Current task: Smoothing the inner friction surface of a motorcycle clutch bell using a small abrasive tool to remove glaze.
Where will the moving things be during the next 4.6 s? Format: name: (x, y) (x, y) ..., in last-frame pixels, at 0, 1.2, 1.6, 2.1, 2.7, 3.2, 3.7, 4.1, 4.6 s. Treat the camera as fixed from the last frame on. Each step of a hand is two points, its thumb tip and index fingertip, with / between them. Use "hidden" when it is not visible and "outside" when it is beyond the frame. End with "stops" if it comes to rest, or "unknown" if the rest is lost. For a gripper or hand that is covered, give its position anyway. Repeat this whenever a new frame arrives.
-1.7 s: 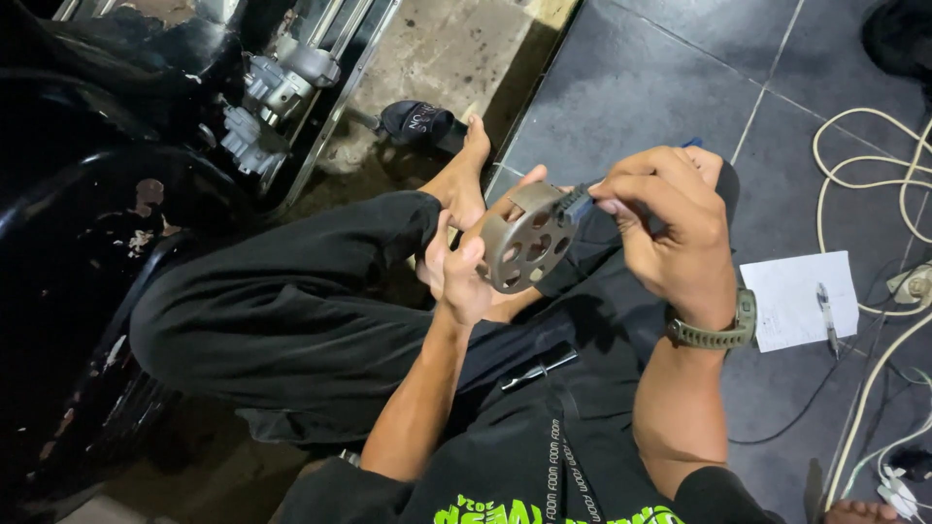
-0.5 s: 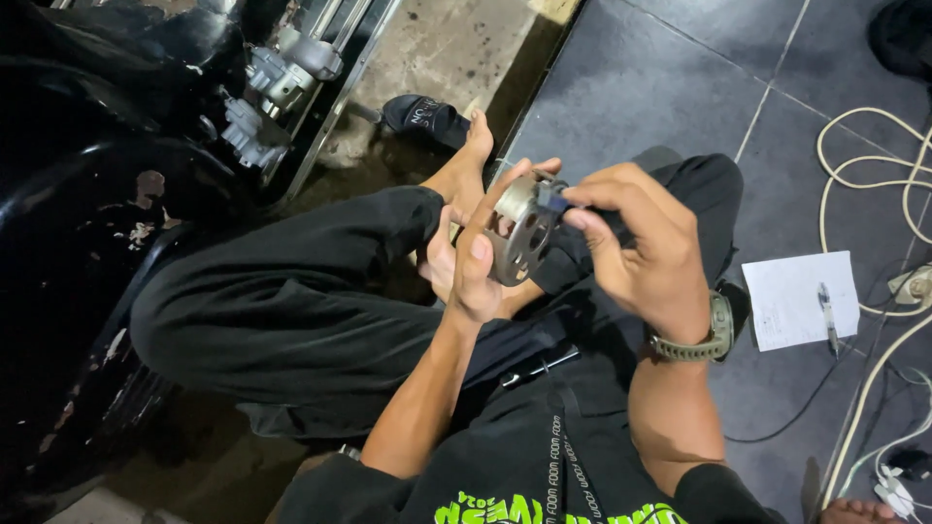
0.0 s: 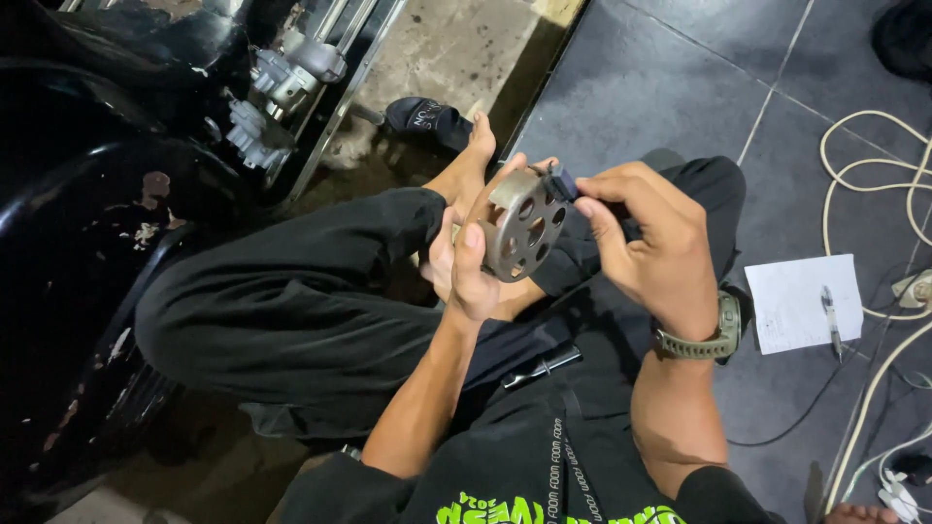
small blue-handled brush: (568, 188) (560, 195) (558, 202) (534, 233) (623, 173) (599, 181) (580, 184) stops
left hand: (480, 226)/(520, 166) (492, 236)/(516, 161) (485, 243)/(513, 165) (491, 252)/(520, 172) (438, 216)/(513, 158) (449, 211)/(521, 157) (444, 202)/(522, 162) (454, 209)/(508, 161) (463, 215)/(527, 186)
right hand: (587, 207)/(584, 189) (570, 202)/(561, 183) (574, 195)/(563, 186) (548, 231)/(537, 223) (621, 189)/(634, 161) (598, 199)/(599, 171) (589, 203)/(589, 177) (587, 207)/(586, 182) (593, 208)/(595, 192)

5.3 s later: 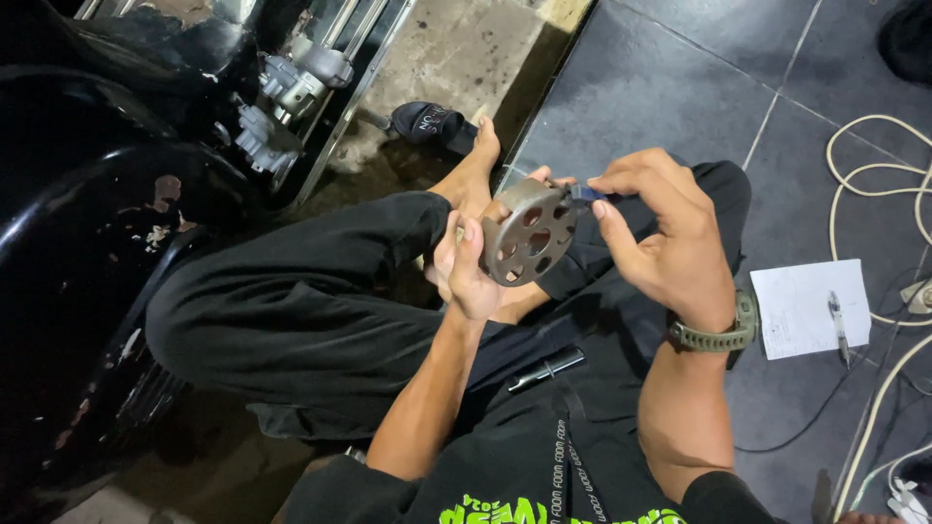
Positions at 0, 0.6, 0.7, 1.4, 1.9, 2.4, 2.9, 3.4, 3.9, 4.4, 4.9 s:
perforated metal clutch bell: (529, 234) (532, 237) (530, 235) (530, 236) (532, 238) (534, 237) (546, 233) (547, 238) (547, 239) (550, 237) (554, 238)
left hand: (475, 217)/(540, 177) (484, 225)/(541, 181) (483, 222)/(540, 178) (485, 226)/(540, 177) (485, 233)/(542, 182) (502, 241)/(542, 182) (519, 244)/(549, 168) (526, 250)/(552, 174) (530, 258)/(553, 176) (535, 260)/(555, 175) (543, 268)/(555, 178)
right hand: (601, 213)/(599, 193) (601, 213)/(600, 192) (604, 214)/(601, 191) (597, 216)/(595, 191) (591, 216)/(594, 194) (598, 211)/(594, 179) (602, 191)/(589, 171) (607, 191)/(591, 169) (603, 191)/(593, 175) (609, 197)/(596, 183) (610, 197)/(593, 187)

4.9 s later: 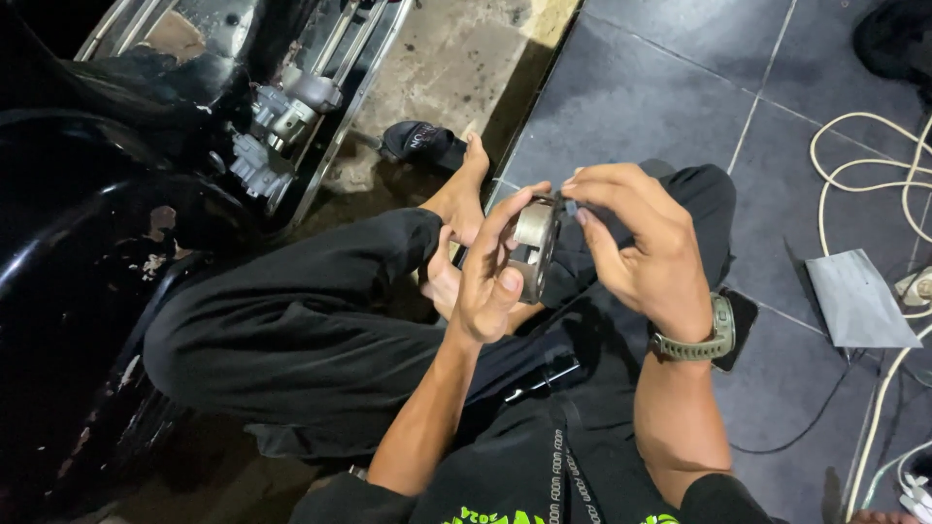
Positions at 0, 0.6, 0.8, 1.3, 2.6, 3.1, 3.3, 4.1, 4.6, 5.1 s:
left hand: (523, 276)/(532, 190) (522, 277)/(529, 189) (523, 282)/(528, 191) (515, 275)/(521, 186) (523, 276)/(530, 184) (538, 306)/(526, 197) (507, 288)/(514, 190) (447, 238)/(503, 187) (466, 251)/(512, 198) (457, 235)/(512, 188)

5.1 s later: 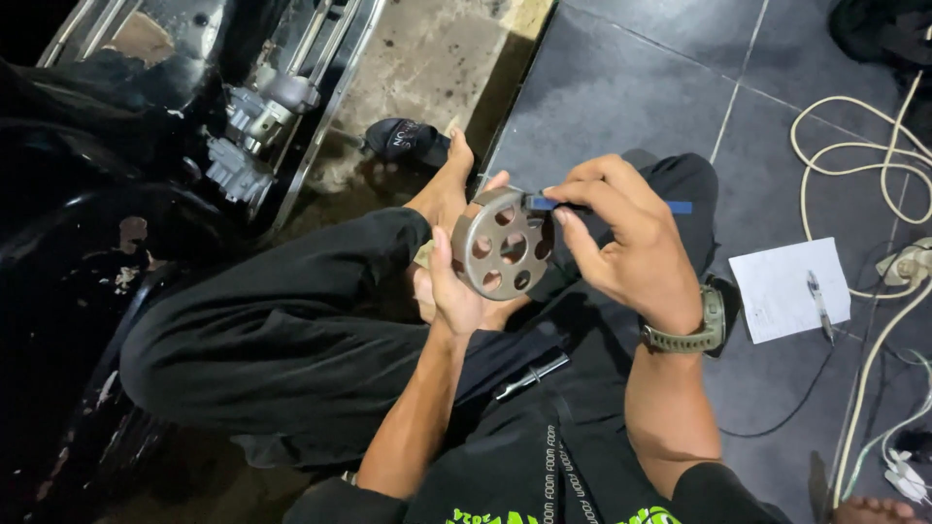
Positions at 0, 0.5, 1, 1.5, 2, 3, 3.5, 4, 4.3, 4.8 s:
small blue-handled brush: (548, 202) (534, 203) (537, 219) (524, 215) (535, 216) (562, 189) (546, 198) (557, 195) (539, 212) (539, 219)
left hand: (440, 237)/(494, 188) (452, 238)/(506, 187) (448, 235)/(503, 186) (441, 234)/(494, 187) (445, 235)/(509, 192) (439, 228)/(511, 193) (446, 218)/(514, 188) stops
right hand: (563, 206)/(549, 194) (550, 205)/(535, 198) (551, 219)/(539, 217) (540, 216)/(528, 210) (540, 218)/(537, 209) (574, 194)/(558, 181) (568, 202)/(541, 191) (570, 197)/(565, 185) (551, 210)/(549, 213) (553, 216)/(552, 229)

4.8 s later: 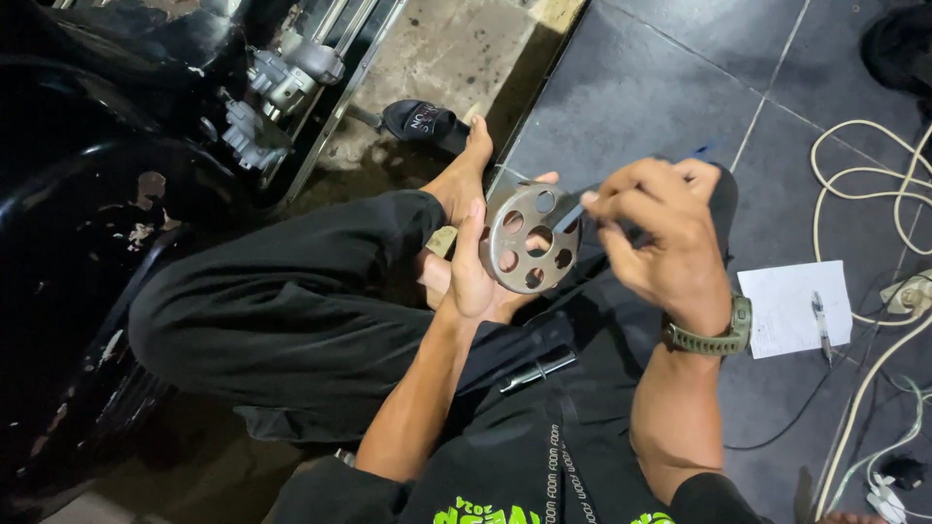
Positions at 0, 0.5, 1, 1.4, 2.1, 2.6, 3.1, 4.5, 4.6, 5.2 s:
perforated metal clutch bell: (532, 237) (530, 239) (526, 235) (526, 234) (527, 234) (513, 219) (524, 221) (541, 259) stops
small blue-handled brush: (577, 211) (578, 204) (558, 219) (558, 213) (548, 226) (539, 213) (529, 214) (586, 195) (580, 199) (571, 212)
left hand: (476, 199)/(544, 173) (472, 200)/(545, 173) (471, 199)/(538, 171) (469, 203)/(533, 172) (472, 209)/(533, 173) (444, 208)/(497, 160) (481, 222)/(511, 159) (492, 207)/(547, 215) (497, 202)/(545, 231) (497, 201)/(535, 242)
right hand: (591, 209)/(590, 223) (599, 197)/(591, 206) (576, 213)/(569, 221) (573, 209)/(569, 214) (566, 222)/(561, 225) (554, 224)/(550, 212) (544, 226)/(541, 220) (602, 190)/(594, 187) (598, 192)/(588, 191) (593, 199)/(577, 209)

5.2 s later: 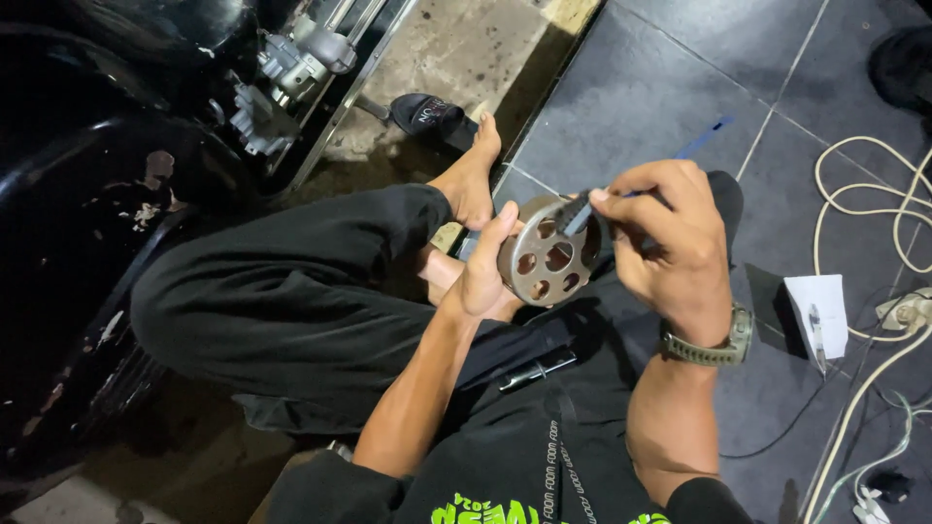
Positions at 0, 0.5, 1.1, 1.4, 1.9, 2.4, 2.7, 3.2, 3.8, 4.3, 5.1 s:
perforated metal clutch bell: (550, 252) (551, 249) (544, 240) (539, 224) (547, 224) (543, 223) (546, 225) (550, 227) (543, 224) stops
small blue-handled brush: (587, 211) (582, 214) (619, 173) (577, 218) (569, 213) (568, 219) (570, 221) (570, 221) (562, 227) (556, 229) (554, 227)
left hand: (513, 197)/(550, 240) (511, 200)/(542, 235) (500, 204)/(558, 192) (501, 207)/(549, 171) (519, 225)/(545, 159) (515, 231)/(545, 159) (514, 239)/(541, 160) (526, 244)/(550, 159) (513, 238)/(543, 158) (513, 240)/(545, 159) (493, 228)/(531, 154)
right hand: (609, 200)/(593, 208) (606, 202)/(592, 212) (634, 179)/(625, 173) (590, 227)/(594, 222) (581, 221)/(579, 217) (580, 226)/(579, 227) (582, 225)/(580, 227) (579, 224)/(581, 226) (570, 231)/(574, 241) (567, 230)/(571, 241) (563, 231)/(566, 239)

